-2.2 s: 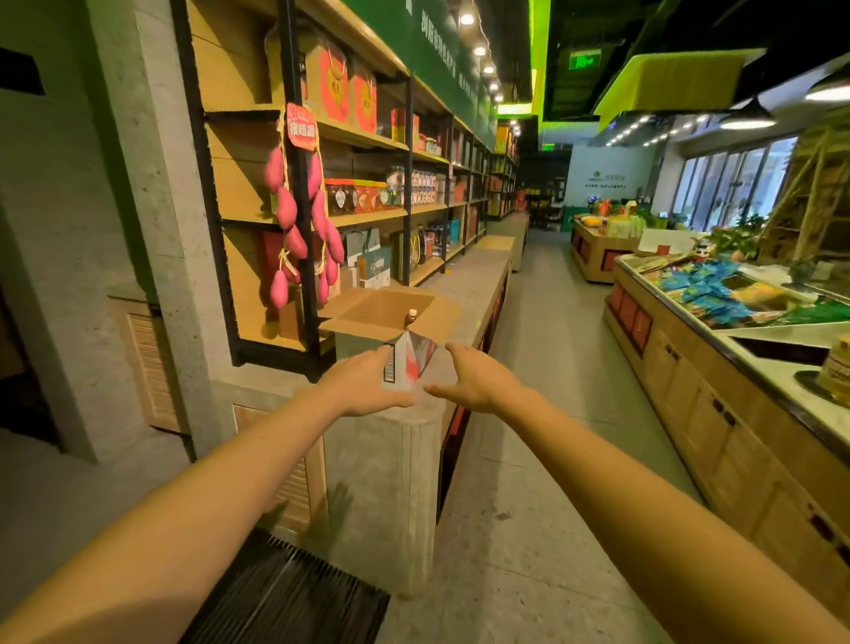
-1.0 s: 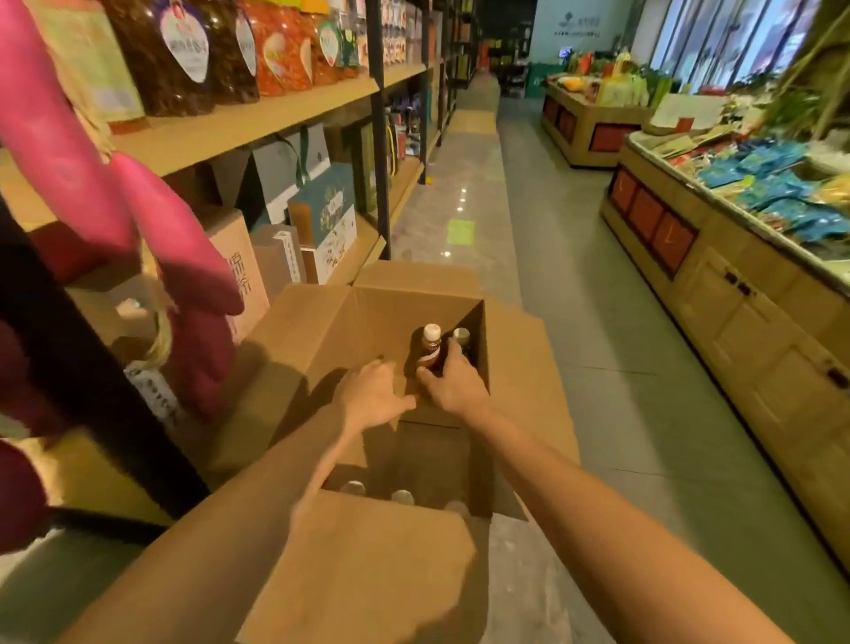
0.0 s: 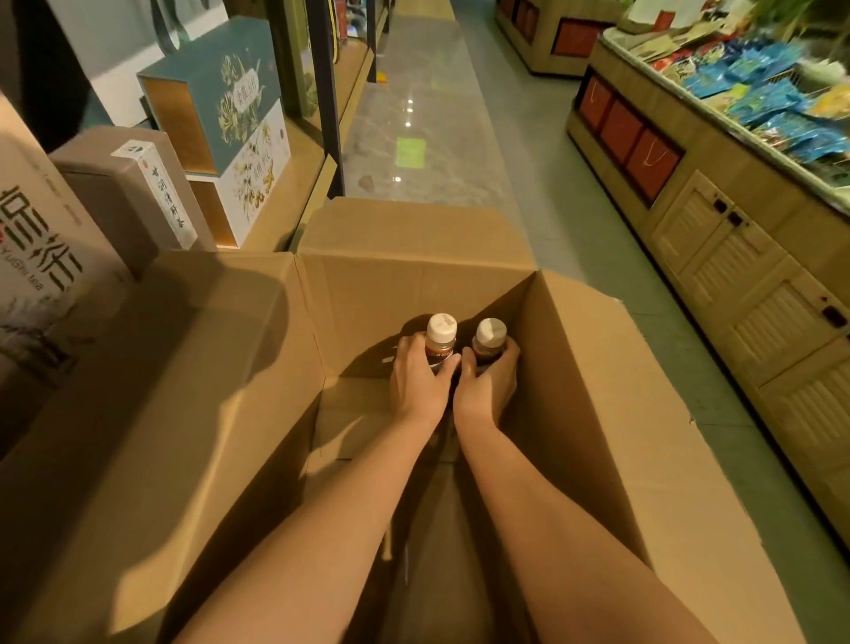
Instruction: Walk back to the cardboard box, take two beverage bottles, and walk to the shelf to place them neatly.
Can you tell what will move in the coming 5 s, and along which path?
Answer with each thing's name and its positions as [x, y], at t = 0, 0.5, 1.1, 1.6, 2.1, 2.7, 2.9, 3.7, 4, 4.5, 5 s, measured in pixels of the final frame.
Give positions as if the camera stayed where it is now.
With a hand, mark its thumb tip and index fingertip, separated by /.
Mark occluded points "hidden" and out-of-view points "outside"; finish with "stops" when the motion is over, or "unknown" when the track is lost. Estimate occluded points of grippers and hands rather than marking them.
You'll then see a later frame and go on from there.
brown Nescafe coffee bottle: [438, 356] [407, 352] [467, 139] hidden hidden hidden hidden hidden hidden hidden hidden
brown Nescafe coffee bottle: [485, 361] [491, 364] [652, 177] hidden hidden hidden hidden hidden hidden hidden hidden
left hand: [453, 354]/[431, 334] [437, 340]/[406, 322] outside unknown
right hand: [465, 351]/[499, 334] [471, 347]/[490, 331] [618, 2]/[602, 7] unknown

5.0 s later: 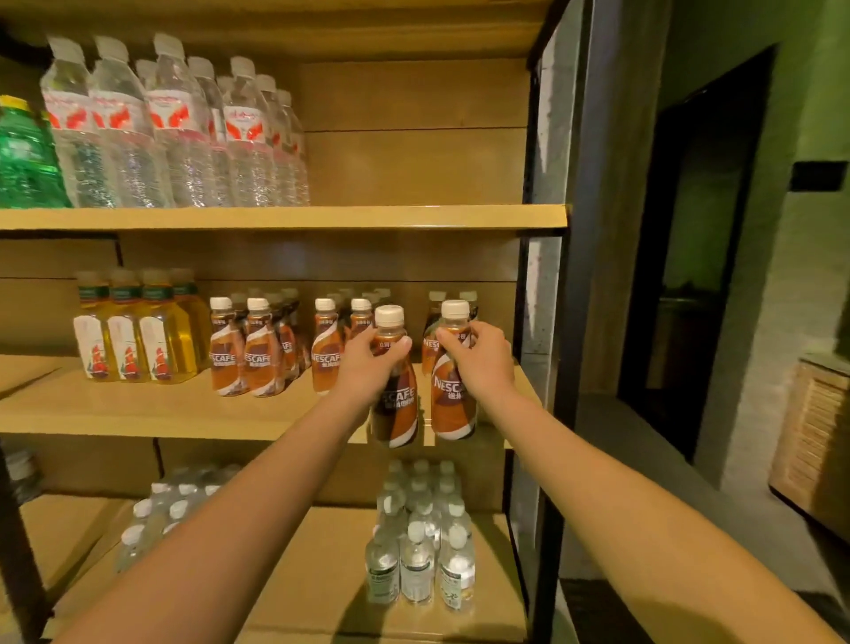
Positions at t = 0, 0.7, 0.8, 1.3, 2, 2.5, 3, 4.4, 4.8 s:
brown Nescafe coffee bottle: [392, 378] [422, 349] [422, 351] [423, 351] [436, 342] [436, 339] [419, 333] hidden hidden
brown Nescafe coffee bottle: [453, 372] [458, 349] [457, 352] [457, 352] [467, 342] [467, 339] [449, 332] hidden hidden
left hand: [408, 335]/[396, 325] [435, 319]/[434, 317] [434, 322]/[434, 321] [444, 374]/[434, 361] [449, 375]/[425, 363] [451, 366]/[426, 377] [502, 396]/[490, 353] unknown
right hand: [436, 325]/[447, 332] [453, 318]/[462, 318] [452, 323]/[461, 322] [439, 374]/[467, 370] [454, 377]/[480, 377] [453, 373]/[486, 368] [488, 400]/[505, 366] unknown

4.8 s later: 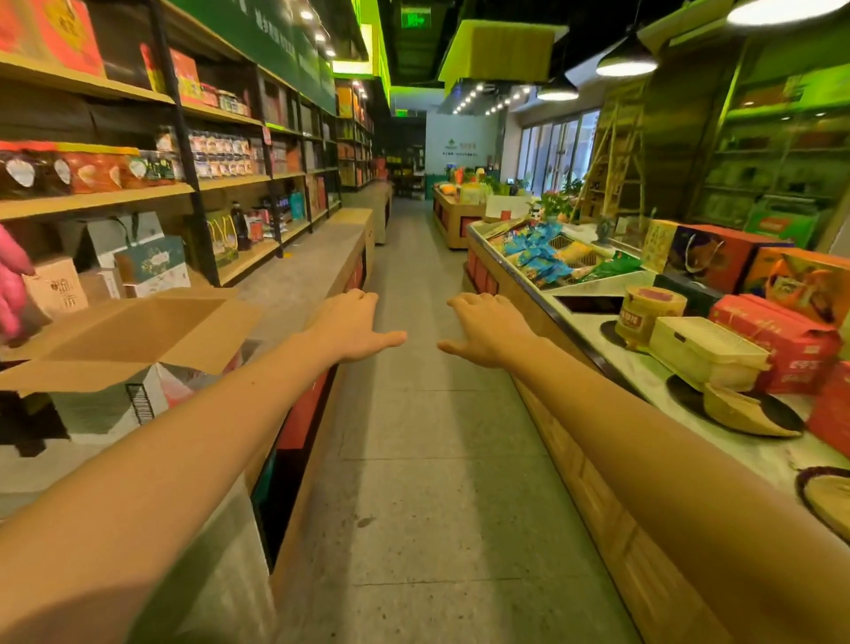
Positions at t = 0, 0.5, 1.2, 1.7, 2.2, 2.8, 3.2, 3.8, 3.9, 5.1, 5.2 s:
brown Nescafe coffee bottle: hidden hidden hidden hidden hidden hidden [120, 367] [113, 396] [113, 398] [182, 259] [211, 258]
brown Nescafe coffee bottle: hidden hidden hidden hidden hidden [96, 379] [96, 379] [87, 395] [86, 397] [152, 251] [178, 250]
left hand: [407, 332]/[371, 301] [378, 261]/[352, 244] [267, 241]/[240, 230] [183, 250]/[150, 245] [163, 289]/[135, 291] [141, 328]/[118, 332] [116, 362]/[100, 367] [100, 392]/[105, 406] [100, 394]/[104, 408] [162, 245]/[162, 251] [186, 245]/[190, 251]
right hand: [435, 341]/[450, 299] [393, 263]/[394, 241] [271, 238]/[265, 224] [185, 252]/[169, 241] [164, 282]/[133, 274] [130, 331]/[95, 329] [100, 362]/[63, 361] [88, 393]/[63, 400] [89, 395]/[62, 402] [145, 238]/[130, 242] [171, 235]/[157, 240]

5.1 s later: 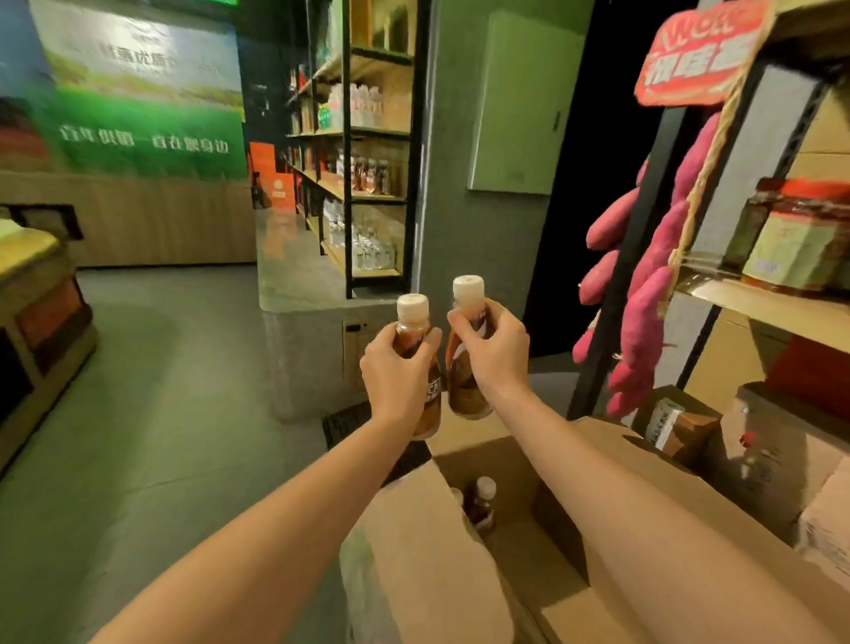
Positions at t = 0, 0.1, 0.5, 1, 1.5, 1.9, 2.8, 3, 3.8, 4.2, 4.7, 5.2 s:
brown Nescafe coffee bottle: [418, 369] [329, 349] [53, 277] [53, 233] [140, 195] [178, 182] [289, 172] [309, 167] [350, 173] [352, 173] [369, 181] [375, 182]
brown Nescafe coffee bottle: [469, 349] [382, 325] [126, 260] [111, 230] [175, 200] [201, 187] [300, 175] [316, 171] [350, 173] [356, 175] [369, 180] [377, 182]
left hand: [427, 327]/[418, 331] [353, 310]/[346, 319] [84, 240]/[84, 245] [74, 203]/[66, 202] [152, 180]/[147, 180] [189, 173]/[186, 173] [298, 164]/[297, 163] [316, 159]/[317, 159] [354, 165]/[358, 165] [356, 166]/[360, 165] [361, 190]/[369, 192] [368, 191]/[376, 191]
right hand: [440, 308]/[449, 305] [363, 285]/[374, 287] [105, 219]/[132, 225] [94, 197]/[108, 205] [163, 180]/[172, 185] [198, 173]/[204, 176] [303, 166]/[305, 167] [321, 161]/[323, 163] [355, 164]/[358, 163] [357, 168]/[366, 167] [361, 190]/[367, 196] [368, 191]/[380, 196]

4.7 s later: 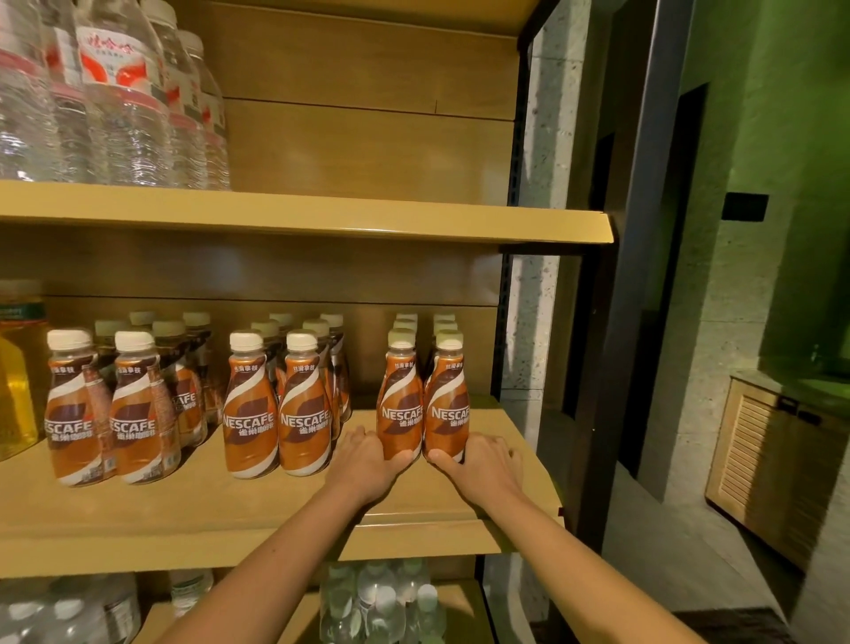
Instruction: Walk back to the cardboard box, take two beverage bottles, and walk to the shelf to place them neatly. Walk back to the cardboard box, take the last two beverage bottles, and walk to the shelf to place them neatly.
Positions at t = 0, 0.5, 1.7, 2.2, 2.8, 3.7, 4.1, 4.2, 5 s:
left hand: [413, 448]/[387, 436] [412, 434]/[375, 416] unknown
right hand: [429, 446]/[457, 453] [429, 436]/[461, 428] unknown

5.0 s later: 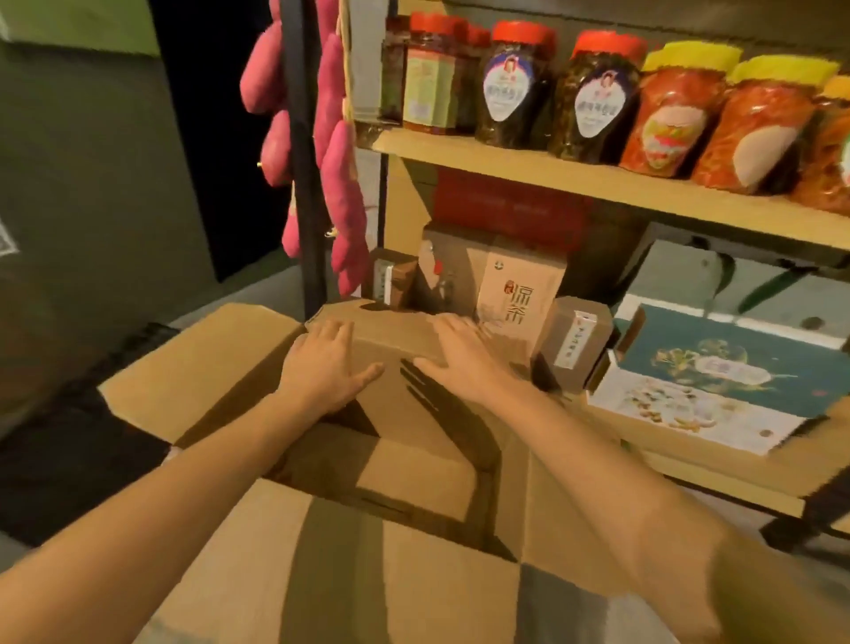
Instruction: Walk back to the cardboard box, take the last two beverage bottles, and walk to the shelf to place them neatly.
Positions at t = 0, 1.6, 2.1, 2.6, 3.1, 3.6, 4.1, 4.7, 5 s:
brown Nescafe coffee bottle: hidden hidden hidden [174, 350] hidden hidden hidden hidden outside
brown Nescafe coffee bottle: hidden hidden [279, 433] [238, 308] outside hidden hidden outside outside

